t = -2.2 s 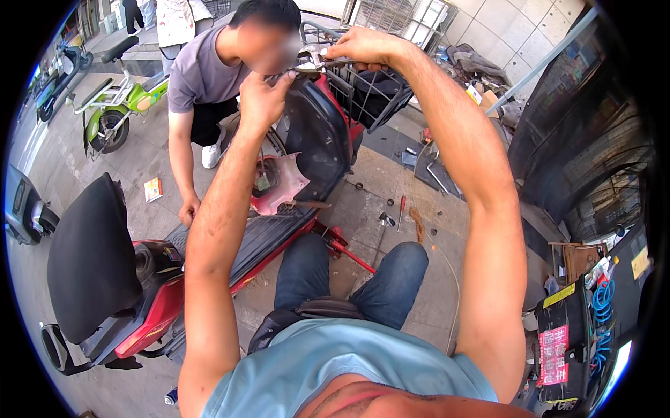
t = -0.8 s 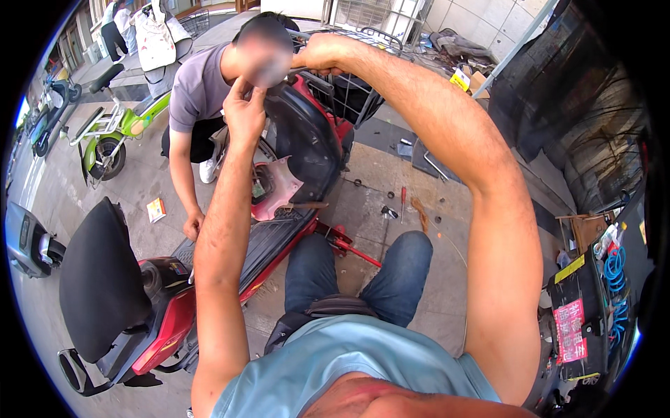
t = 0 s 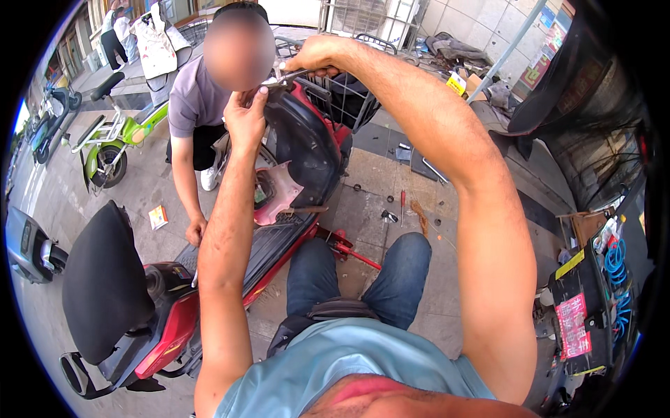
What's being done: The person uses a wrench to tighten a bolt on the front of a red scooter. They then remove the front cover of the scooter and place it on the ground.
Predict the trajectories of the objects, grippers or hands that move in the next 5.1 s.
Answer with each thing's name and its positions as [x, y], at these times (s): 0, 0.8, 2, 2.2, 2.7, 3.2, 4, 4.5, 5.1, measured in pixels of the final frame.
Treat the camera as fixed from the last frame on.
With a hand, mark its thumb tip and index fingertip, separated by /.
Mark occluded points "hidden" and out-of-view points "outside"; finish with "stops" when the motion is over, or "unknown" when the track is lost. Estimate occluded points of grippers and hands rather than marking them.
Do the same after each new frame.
large adjustable wrench: [300, 72] [313, 70] [362, 76] [349, 73] [380, 102] [357, 83] [283, 124] [301, 101] [421, 183]
scooter front wheel with red fender: hidden hidden [408, 115] [408, 115] [397, 122] [382, 129] [353, 138] [354, 144] [348, 153]
left hand: [265, 88]/[255, 77] [384, 76]/[377, 27] [403, 76]/[395, 75] [404, 86]/[391, 84] [396, 101]/[383, 99] [391, 137]/[364, 134] [329, 199]/[298, 204] [359, 228]/[320, 211] [297, 102]/[283, 77]
right hand: [278, 71]/[311, 75] [384, 32]/[383, 25] [310, 152]/[311, 137] [308, 157]/[309, 140] [309, 157]/[310, 141] [308, 158]/[309, 143] [309, 156]/[309, 142] [323, 154]/[325, 141] [416, 187]/[414, 173]

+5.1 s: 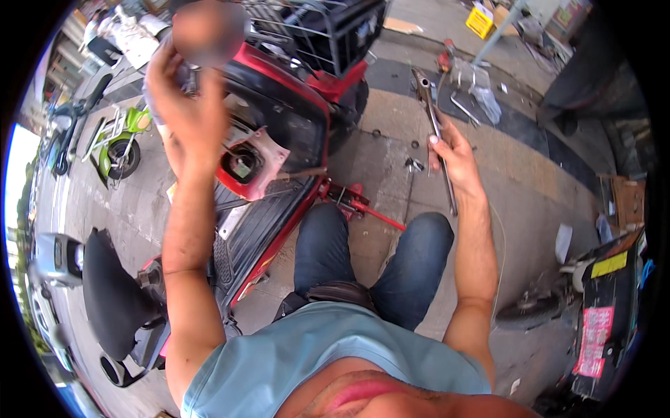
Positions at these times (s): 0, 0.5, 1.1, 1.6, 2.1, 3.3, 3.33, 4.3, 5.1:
large adjustable wrench: [438, 136] [423, 216] hidden hidden hidden hidden hidden [417, 215] [296, 133]
scooter front wheel with red fender: [348, 99] [348, 99] [353, 94] [359, 90] [355, 90] [353, 106] [354, 105] [348, 97] [348, 97]
left hand: [229, 70]/[200, 48] [178, 63]/[168, 57] [173, 65]/[158, 69] [179, 61]/[177, 65] [167, 61]/[168, 65] [178, 53]/[173, 58] [178, 52]/[173, 58] unknown
right hand: [430, 142]/[428, 122] [424, 221]/[425, 215] [352, 106]/[355, 102] [350, 92]/[348, 94] [353, 93]/[349, 98] [349, 126]/[340, 124] [350, 125]/[341, 122] [422, 224]/[424, 215] [293, 130]/[279, 129]

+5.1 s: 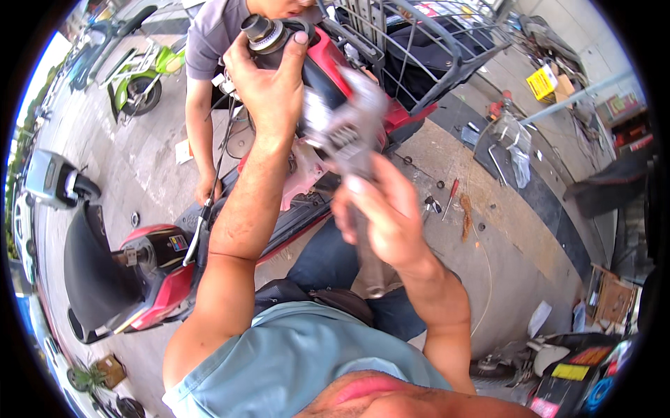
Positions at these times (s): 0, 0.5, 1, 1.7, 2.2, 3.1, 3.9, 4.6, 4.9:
large adjustable wrench: [358, 183] [223, 162] [217, 155] [262, 145] [256, 154] [265, 145] outside [77, 52] [124, 39]
steering stem nut: [259, 30] [289, 29] [280, 29] [258, 26] [251, 28] [249, 27] [260, 32] [273, 32] [279, 32]
left hand: [300, 38]/[255, 32] [258, 79]/[257, 68] [254, 38]/[260, 33] [256, 17]/[279, 3] [234, 17]/[276, 9] [198, 21]/outside [247, 41]/[244, 23] [277, 67]/[228, 44] [282, 42]/[278, 22]
right hand: [357, 181]/[337, 167] [238, 101]/[242, 88] [238, 91]/[237, 79] [234, 257]/[254, 182] [228, 233]/[254, 231] [254, 231]/[270, 237] outside [96, 54]/[100, 29] unknown

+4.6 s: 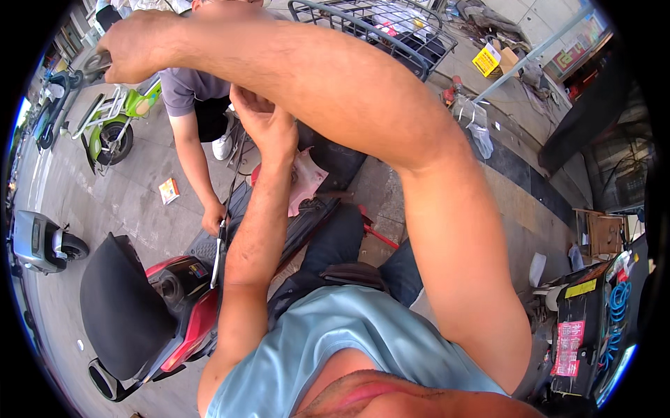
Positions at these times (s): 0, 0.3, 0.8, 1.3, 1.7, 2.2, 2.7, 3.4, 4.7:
large adjustable wrench: [103, 63] [211, 46] [519, 161] [445, 213] [411, 222] [405, 221] [416, 220] stops
steering stem nut: [286, 58] [290, 58] [291, 56] [267, 58] [247, 62] [244, 49] [281, 52] [256, 57] [261, 56]
left hand: [291, 87]/[245, 68] [295, 66]/[286, 49] [304, 57]/[292, 43] [250, 58]/[257, 42] [253, 71]/[225, 39] [258, 42]/[226, 49] [291, 70]/[284, 39] [238, 67]/[269, 43] [238, 65]/[276, 42]

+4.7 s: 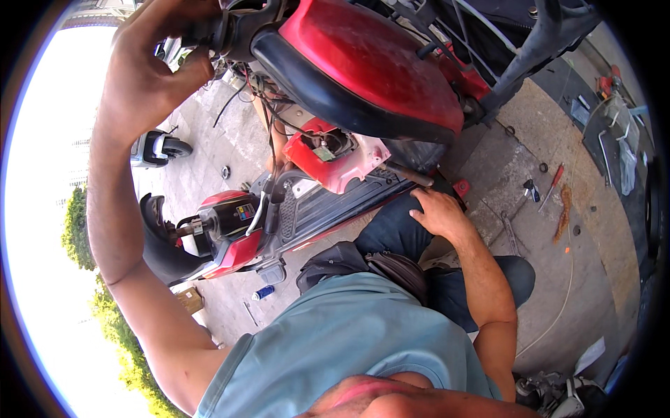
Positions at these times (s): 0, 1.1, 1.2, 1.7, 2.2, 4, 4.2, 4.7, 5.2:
scooter front wheel with red fender: [473, 89] [473, 89] [473, 89] [473, 89] [473, 89] [504, 97] [499, 95] [492, 97] [498, 95]
steering stem nut: [204, 31] [214, 22] [208, 24] [202, 34] [202, 32] [200, 27] [195, 29] [177, 42] [166, 53]
left hand: [180, 57]/[214, 6] [223, 8]/[218, 10] outside/[221, 8] [219, 5]/[221, 18] [216, 56]/[222, 7] [184, 31]/[188, 12] [182, 27]/[194, 14] [156, 31]/[175, 26] [149, 41]/[167, 33]
right hand: [414, 212]/[417, 193] [415, 209]/[419, 190] [415, 208]/[418, 190] [413, 208]/[415, 190] [415, 210]/[419, 192] [498, 67]/[490, 66] [513, 103]/[504, 102] [476, 108]/[466, 107] [469, 106]/[464, 107]

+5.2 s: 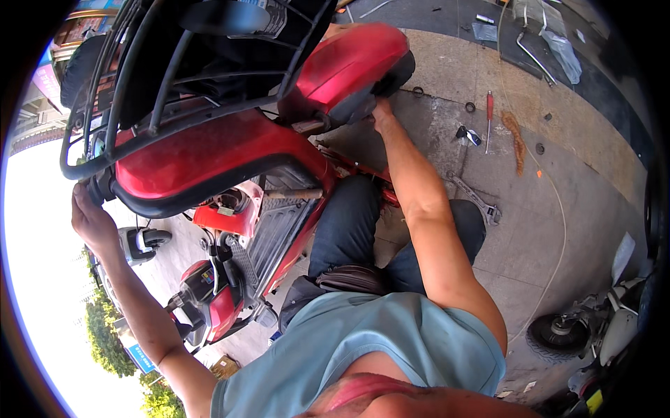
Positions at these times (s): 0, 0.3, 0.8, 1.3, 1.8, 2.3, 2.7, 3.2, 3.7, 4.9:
large adjustable wrench: [475, 198] [475, 198] [478, 195] [528, 195] [57, 276] [56, 233] [64, 284] [60, 276] [105, 358] [79, 146]
scooter front wheel with red fender: [354, 73] [354, 73] [338, 75] [338, 75] [338, 75] [338, 75] [338, 75] [338, 75] [338, 75] hidden
steering stem nut: [92, 191] [95, 189] [98, 187] [102, 185] [109, 156] [112, 146] [105, 161] [97, 177] [95, 178] [123, 134]
left hand: [78, 191]/[87, 176] [78, 188]/[84, 173] [84, 196]/[85, 179] [103, 186]/[97, 167] [125, 169]/[108, 147] [129, 159]/[115, 138] [117, 176]/[98, 146] [119, 180]/[88, 147] [143, 168]/[123, 151] [124, 148]/[124, 149]
right hand: [362, 93]/[359, 96] [364, 99]/[365, 101] [474, 192]/[475, 189] [525, 177]/[527, 168] [34, 185]/[36, 152] [53, 120]/[58, 109] [62, 173]/[61, 153] [74, 159]/[80, 143] [158, 273]/[146, 269] [63, 120]/[69, 121]

